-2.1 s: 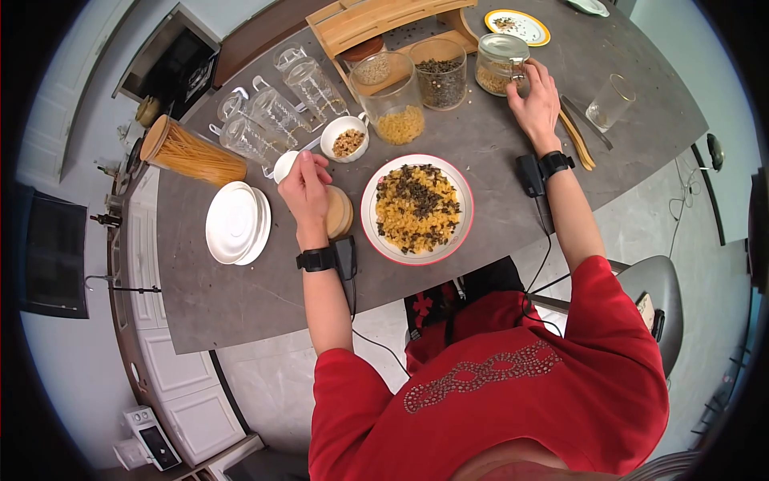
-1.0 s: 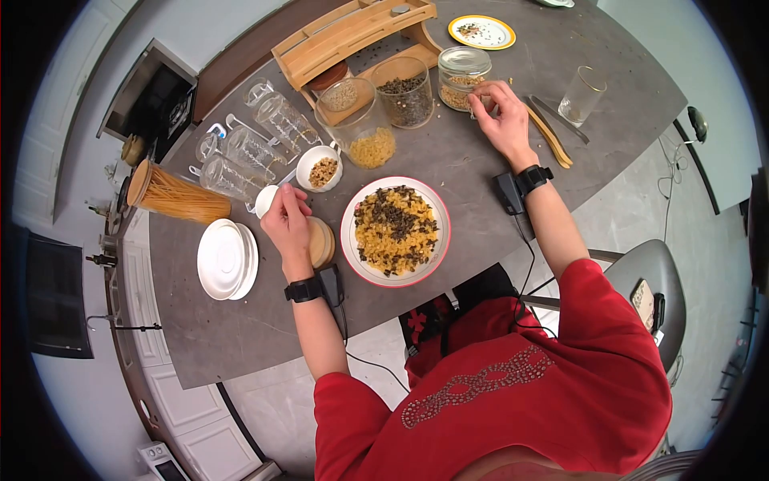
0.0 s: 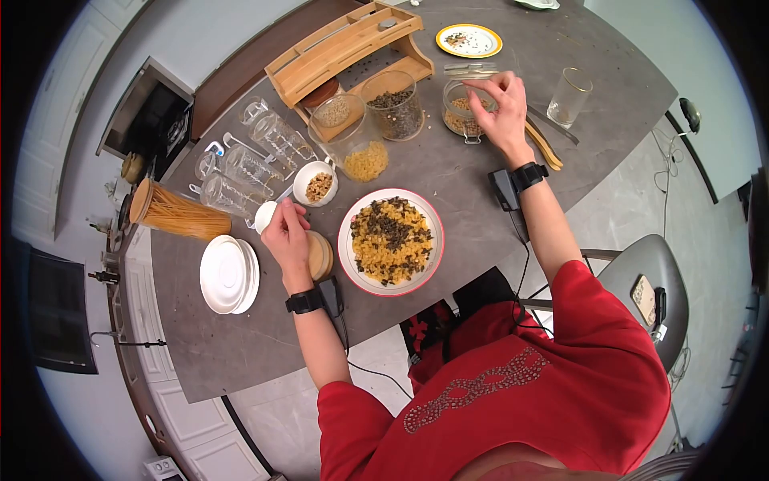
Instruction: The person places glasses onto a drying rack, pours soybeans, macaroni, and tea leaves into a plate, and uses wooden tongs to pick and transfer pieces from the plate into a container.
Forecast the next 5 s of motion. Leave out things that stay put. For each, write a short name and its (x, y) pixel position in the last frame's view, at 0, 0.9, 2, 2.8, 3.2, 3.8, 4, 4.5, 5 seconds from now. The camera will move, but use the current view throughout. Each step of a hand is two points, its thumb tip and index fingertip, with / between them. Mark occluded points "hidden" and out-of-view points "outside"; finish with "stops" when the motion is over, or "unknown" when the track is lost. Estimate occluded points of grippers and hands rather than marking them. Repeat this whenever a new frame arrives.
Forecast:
glass jar of soybeans: (464, 111) (425, 155) stops
round glass jar lid: (470, 71) (490, 61) (452, 98) (433, 103) stops
left hand: (286, 199)/(302, 211) (286, 199)/(302, 211) (277, 205)/(297, 209) (261, 228)/(266, 213) (268, 228)/(269, 211) (265, 229)/(265, 212) (265, 226)/(266, 212) (232, 231)/(245, 217) (229, 231)/(223, 228)
right hand: (475, 96)/(468, 85) (491, 82)/(493, 51) (467, 95)/(461, 88) (438, 56)/(431, 45) (345, 77)/(335, 95) (370, 63)/(355, 63) (385, 78)/(369, 72) (386, 74)/(379, 71) (385, 68)/(383, 64)

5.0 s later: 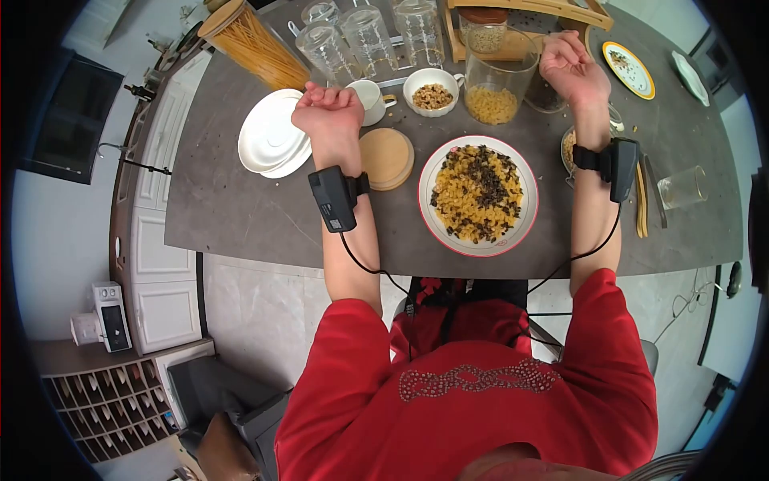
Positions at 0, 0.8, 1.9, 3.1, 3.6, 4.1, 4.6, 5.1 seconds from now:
left hand: (312, 88)/(306, 82) (293, 77)/(288, 81) (288, 242)/(292, 253) (317, 206)/(312, 210) (433, 102)/(420, 122) (446, 68)/(458, 90) (452, 51)/(450, 64) (454, 66)/(455, 66)
right hand: (570, 39)/(575, 36) (603, 39)/(596, 34) (634, 182)/(634, 189) (560, 187)/(558, 193) (494, 122)/(486, 140) (464, 117)/(453, 138) (470, 105)/(464, 115) (476, 108)/(479, 100)

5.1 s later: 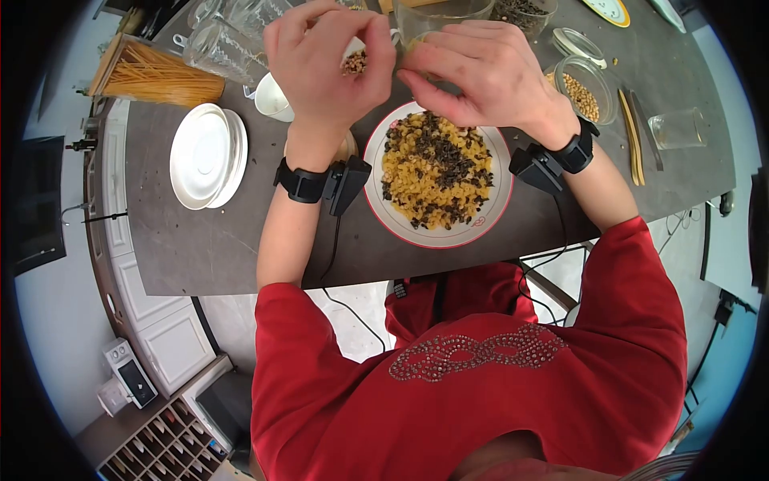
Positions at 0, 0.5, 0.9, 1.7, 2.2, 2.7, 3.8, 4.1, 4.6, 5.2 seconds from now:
left hand: (371, 26)/(371, 26) (344, 25)/(356, 26) (352, 82)/(358, 84) (347, 119)/(341, 121) (383, 77)/(376, 79) (386, 80)/(388, 72) (397, 259)/(285, 205) (408, 298)/(308, 244) (438, 291)/(365, 235) (422, 302)/(366, 248)
right hand: (413, 75)/(414, 64) (427, 42)/(432, 36) (465, 96)/(468, 91) (484, 91)/(475, 81) (465, 121)/(459, 116) (466, 114)/(451, 103) (497, 163)/(496, 120) (490, 158)/(495, 116) (507, 140)/(509, 102) (526, 137)/(525, 107)

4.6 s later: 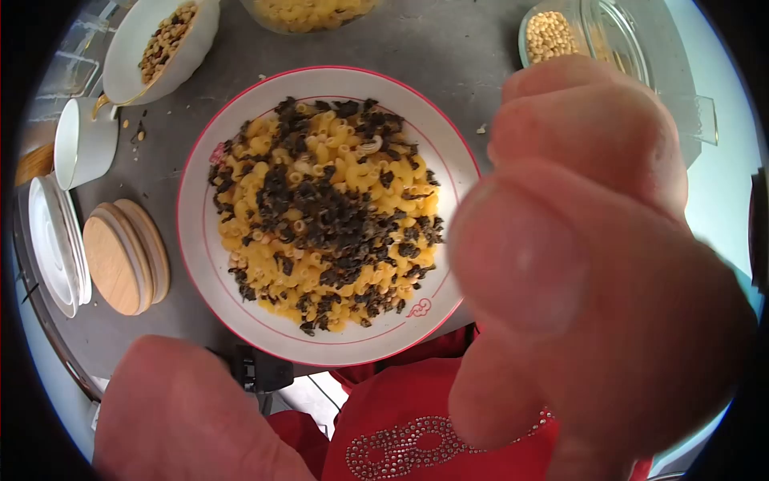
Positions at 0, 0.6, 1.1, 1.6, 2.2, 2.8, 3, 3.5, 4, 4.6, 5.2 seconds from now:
right hand: (476, 151)/(502, 68) (511, 137)/(517, 77) (489, 124)/(481, 85) (510, 133)/(496, 109) (456, 63)/(415, 62) (449, 57)/(398, 65) (449, 53)/(400, 56) (448, 41)/(400, 41) (467, 40)/(418, 31) (466, 75)/(414, 65) (545, 153)/(506, 155)

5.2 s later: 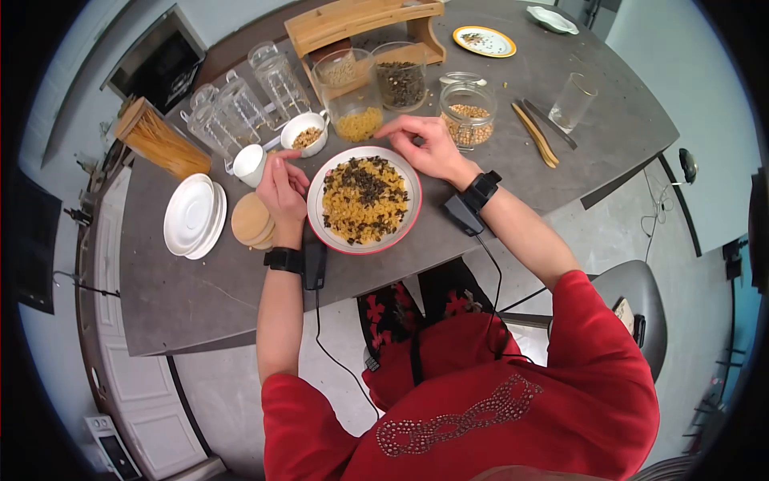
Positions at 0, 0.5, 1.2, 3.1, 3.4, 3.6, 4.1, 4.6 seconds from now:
wooden tongs: (535, 133) (535, 133) (512, 114) (368, 137) (367, 133) (384, 104) (416, 71) (381, 134)
right hand: (396, 133)/(381, 134) (526, 66)/(515, 69) (520, 115)/(522, 105) (365, 148)/(363, 142) (364, 146)/(362, 141) (387, 104)/(382, 100) (418, 69)/(411, 69) (374, 147)/(375, 141)

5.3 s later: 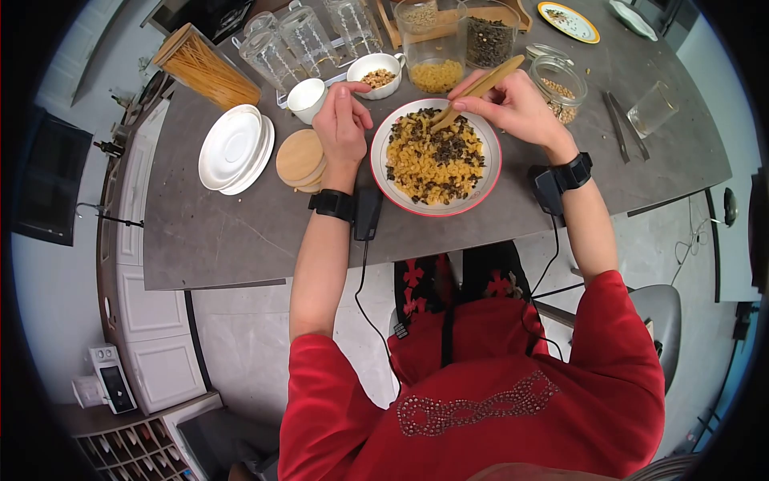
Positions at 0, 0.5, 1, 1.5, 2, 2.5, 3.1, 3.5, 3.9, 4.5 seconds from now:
wooden tongs: (477, 90) (492, 77) (484, 104) (484, 99) (485, 90) (480, 103) (475, 106) (475, 106) (481, 106) (476, 110)
right hand: (459, 105)/(458, 99) (474, 81)/(472, 79) (464, 121)/(460, 114) (467, 113)/(467, 109) (465, 103)/(463, 95) (462, 124)/(458, 120) (461, 123)/(454, 116) (460, 124)/(453, 115) (464, 125)/(459, 118) (458, 133)/(454, 127)

